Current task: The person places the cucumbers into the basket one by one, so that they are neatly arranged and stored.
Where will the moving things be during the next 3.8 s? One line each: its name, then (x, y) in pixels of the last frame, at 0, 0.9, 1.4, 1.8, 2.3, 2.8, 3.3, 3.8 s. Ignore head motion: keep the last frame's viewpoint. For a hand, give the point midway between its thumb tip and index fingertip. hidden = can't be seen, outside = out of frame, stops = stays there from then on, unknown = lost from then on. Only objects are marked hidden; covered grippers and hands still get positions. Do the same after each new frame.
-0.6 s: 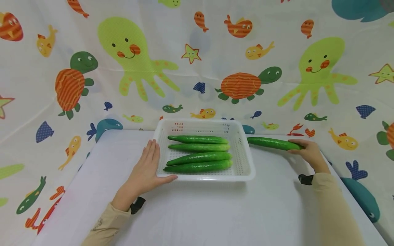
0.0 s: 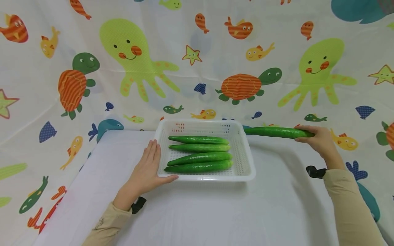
long green cucumber: (279, 133) (270, 121) (237, 129) (210, 149) (203, 166) (199, 167) (199, 173) (200, 173)
right hand: (293, 133) (290, 124) (258, 131) (230, 149) (220, 164) (217, 168) (217, 171) (216, 165)

